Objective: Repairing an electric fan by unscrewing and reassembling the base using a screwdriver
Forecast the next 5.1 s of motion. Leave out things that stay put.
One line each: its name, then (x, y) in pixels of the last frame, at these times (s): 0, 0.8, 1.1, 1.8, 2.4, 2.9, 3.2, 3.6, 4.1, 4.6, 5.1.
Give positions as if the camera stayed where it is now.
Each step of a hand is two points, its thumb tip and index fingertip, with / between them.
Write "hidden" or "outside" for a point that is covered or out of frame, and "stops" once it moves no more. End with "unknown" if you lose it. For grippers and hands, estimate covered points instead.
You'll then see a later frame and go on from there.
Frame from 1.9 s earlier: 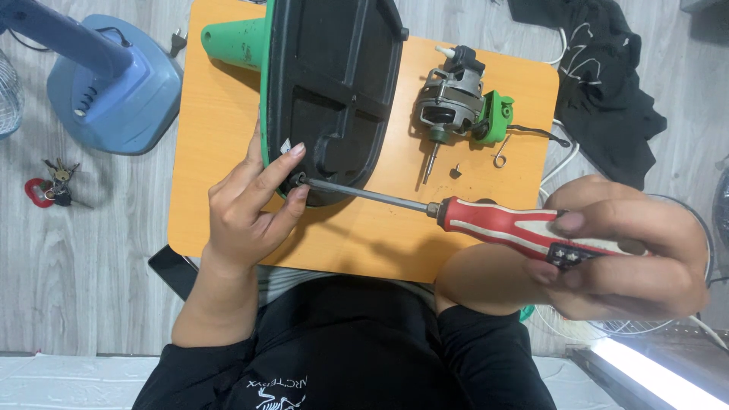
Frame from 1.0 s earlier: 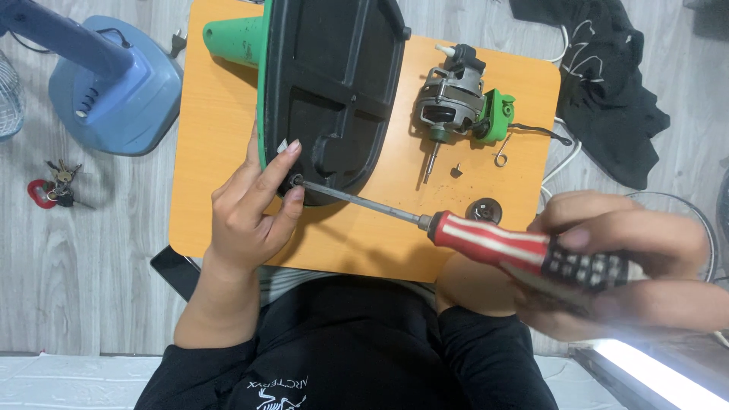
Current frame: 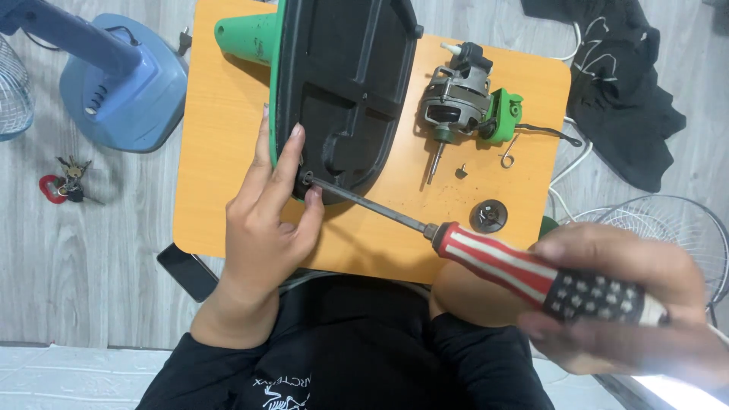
screwdriver with stars-and-stripes handle: (490, 259) (459, 200) (472, 247) (510, 257) (532, 238) (538, 247) (536, 243) (540, 234) (530, 245) (521, 255) (527, 249)
green and black fan base: (336, 84) (341, 79) (332, 88) (344, 88) (352, 90) (349, 94) (350, 94) (349, 91) (351, 92) (355, 92) (358, 93)
small black rubber foot with screw: (306, 178) (281, 167) (289, 176) (322, 177) (328, 169) (333, 174) stops
left hand: (309, 194)/(302, 131) (275, 99)/outside (271, 95)/outside (304, 89)/outside (310, 98)/(353, 58) (319, 102)/(354, 43) (315, 103)/(352, 38) (310, 103)/(350, 33) (313, 106)/(353, 31) stops
right hand: (519, 328)/(575, 322) (478, 241)/(538, 228) (489, 294)/(559, 298) (558, 325)/(665, 318) (598, 297)/(661, 302) (688, 374)/(716, 250) (624, 300)/(694, 304) (628, 317)/(686, 240) (617, 326)/(661, 300) outside/(683, 289) (593, 305)/(647, 344)

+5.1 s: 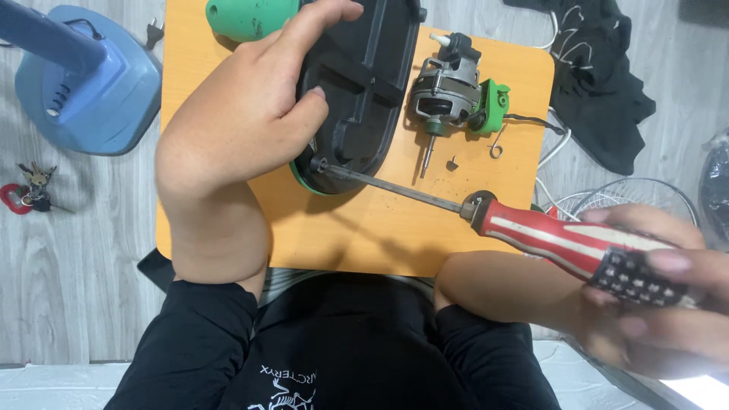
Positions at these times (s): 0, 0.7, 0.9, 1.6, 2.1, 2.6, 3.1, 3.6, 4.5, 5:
screwdriver with stars-and-stripes handle: (522, 230) (522, 178) (525, 185) (527, 172) (470, 153) (534, 172) (532, 204) (528, 188) (556, 201) (558, 187)
green and black fan base: (351, 75) (333, 63) (333, 63) (340, 53) (330, 51) (330, 65) (334, 64) (337, 67) stops
small black rubber foot with screw: (319, 164) (314, 148) (314, 145) (313, 124) (280, 116) (326, 146) (325, 145) (318, 145) (334, 145) (331, 146)
left hand: (304, 94)/(345, 9) (291, 69)/(319, 2) (293, 66)/(317, 3) (301, 20)/(322, 9) outside (291, 53)/(307, 65) (282, 46)/(304, 57) (280, 43)/(305, 56) (288, 31)/(313, 53) (295, 28)/(315, 54)
right hand: (587, 280)/(642, 314) (628, 234)/(667, 214) (599, 232)/(643, 237) (601, 217)/(690, 176) (512, 196)/(581, 160) (663, 243)/(668, 150) (616, 266)/(711, 261) (606, 225)/(652, 208) (683, 190)/(727, 227) (728, 258)/(719, 208)

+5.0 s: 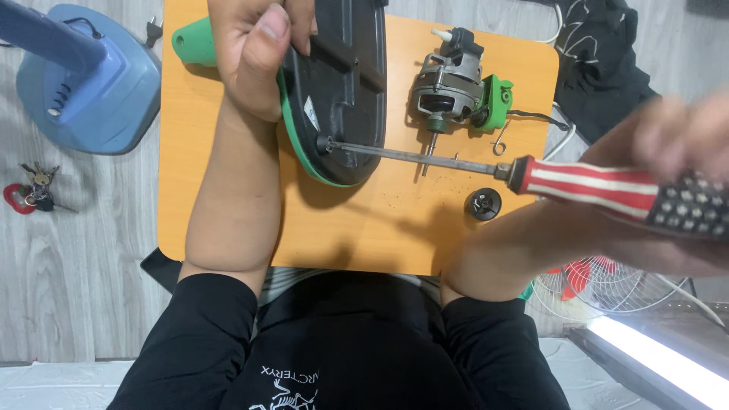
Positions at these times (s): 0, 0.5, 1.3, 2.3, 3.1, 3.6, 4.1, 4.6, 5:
screwdriver with stars-and-stripes handle: (552, 180) (555, 147) (555, 153) (557, 149) (558, 130) (566, 166) (563, 147) (558, 144) (559, 168)
left hand: (282, 25)/(305, 51) (287, 30)/(310, 55) (292, 31)/(312, 51) (289, 27)/(312, 54) (287, 24)/(312, 53) (298, 25)/(317, 55) (293, 25)/(313, 55) (281, 24)/(307, 54) (295, 27)/(314, 56)
right hand: (725, 249)/(715, 198) outside/(722, 172) outside/(726, 181) (703, 173)/(694, 129) outside/(718, 97) outside/(718, 193) (706, 165)/(698, 134) (679, 169)/(690, 118) outside/(690, 194)

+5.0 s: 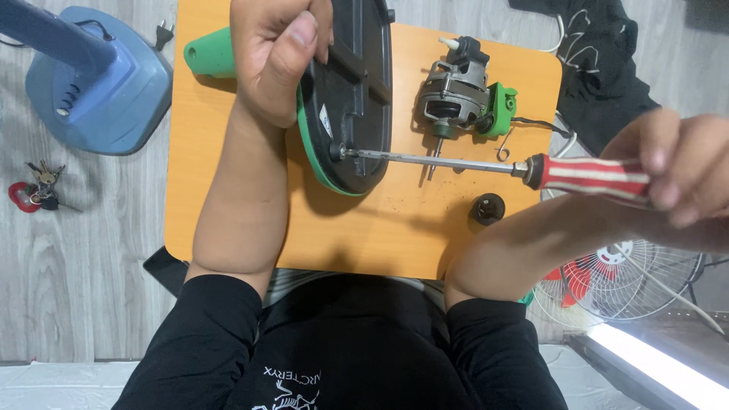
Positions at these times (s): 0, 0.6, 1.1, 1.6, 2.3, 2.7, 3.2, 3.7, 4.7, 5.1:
screwdriver with stars-and-stripes handle: (564, 174) (571, 174) (569, 167) (564, 190) (563, 161) (559, 165) (559, 171) (567, 151) (565, 160) (559, 181)
left hand: (312, 31)/(327, 60) (312, 29)/(327, 60) (310, 30)/(326, 60) (304, 31)/(325, 57) (300, 30)/(321, 58) (298, 29)/(322, 57) (293, 28)/(319, 55) (296, 26)/(321, 53) (301, 31)/(325, 59) (303, 34)/(323, 64)
right hand: outside/(692, 202) (673, 217)/(691, 159) (727, 211)/(690, 156) (642, 234)/(684, 176) (678, 174)/(674, 137) (658, 202)/(697, 125) (633, 203)/(688, 168) (658, 186)/(704, 127) (708, 179)/(720, 135) (728, 200)/(721, 223)

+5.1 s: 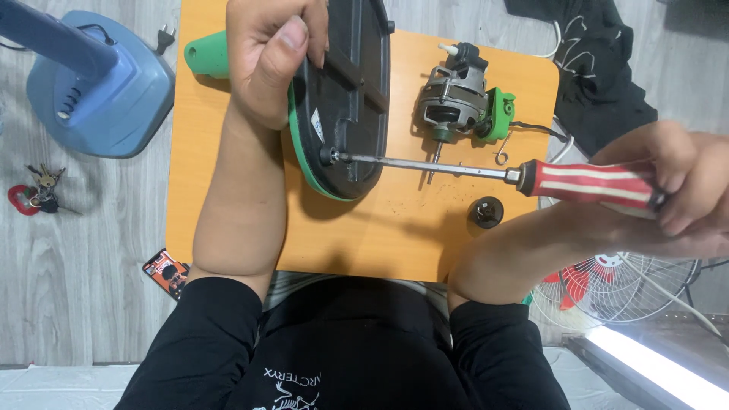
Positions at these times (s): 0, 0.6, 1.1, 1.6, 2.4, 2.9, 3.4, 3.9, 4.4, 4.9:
screwdriver with stars-and-stripes handle: (556, 181) (552, 138) (547, 187) (549, 166) (544, 145) (545, 194) (551, 147) (550, 177) (545, 162) (553, 156)
left hand: (301, 37)/(321, 66) (282, 30)/(312, 58) stops
right hand: (723, 198)/(716, 221) (702, 149)/(701, 99) outside/(708, 263) (719, 202)/(726, 141) (723, 125)/(704, 94) outside/(696, 272) outside outside outside/(724, 142) outside/(727, 124)

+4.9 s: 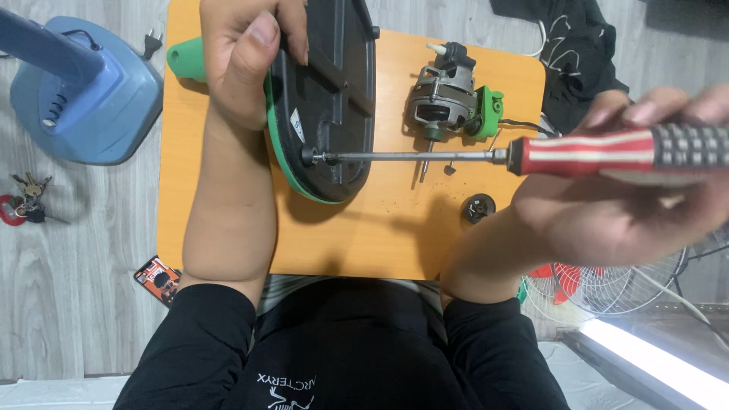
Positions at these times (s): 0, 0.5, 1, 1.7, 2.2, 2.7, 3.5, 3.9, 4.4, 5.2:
screwdriver with stars-and-stripes handle: (544, 156) (549, 181) (547, 166) (548, 159) (542, 156) (539, 156) (584, 141) (439, 180) (375, 172) (446, 160)
small black rubber foot with screw: (310, 156) (312, 156) (308, 155) (313, 156) (310, 156) (310, 157) (317, 158) (317, 158) (323, 159) (393, 139)
left hand: (271, 34)/(304, 60) (272, 34)/(306, 63) (265, 31)/(302, 61) (273, 33)/(305, 64) (267, 33)/(300, 66) (270, 34)/(299, 67) (281, 41)/(303, 73) (275, 33)/(301, 67) (278, 34)/(302, 69) (333, 110)/(316, 92)
right hand: (728, 187)/(712, 123) (696, 265)/(650, 157) (720, 215)/(720, 138) (649, 184)/(715, 135) (639, 186)/(710, 132) (642, 183)/(703, 145) (697, 153)/(722, 123) (378, 200)/(399, 119) (326, 174)/(323, 146) (393, 159)/(380, 129)

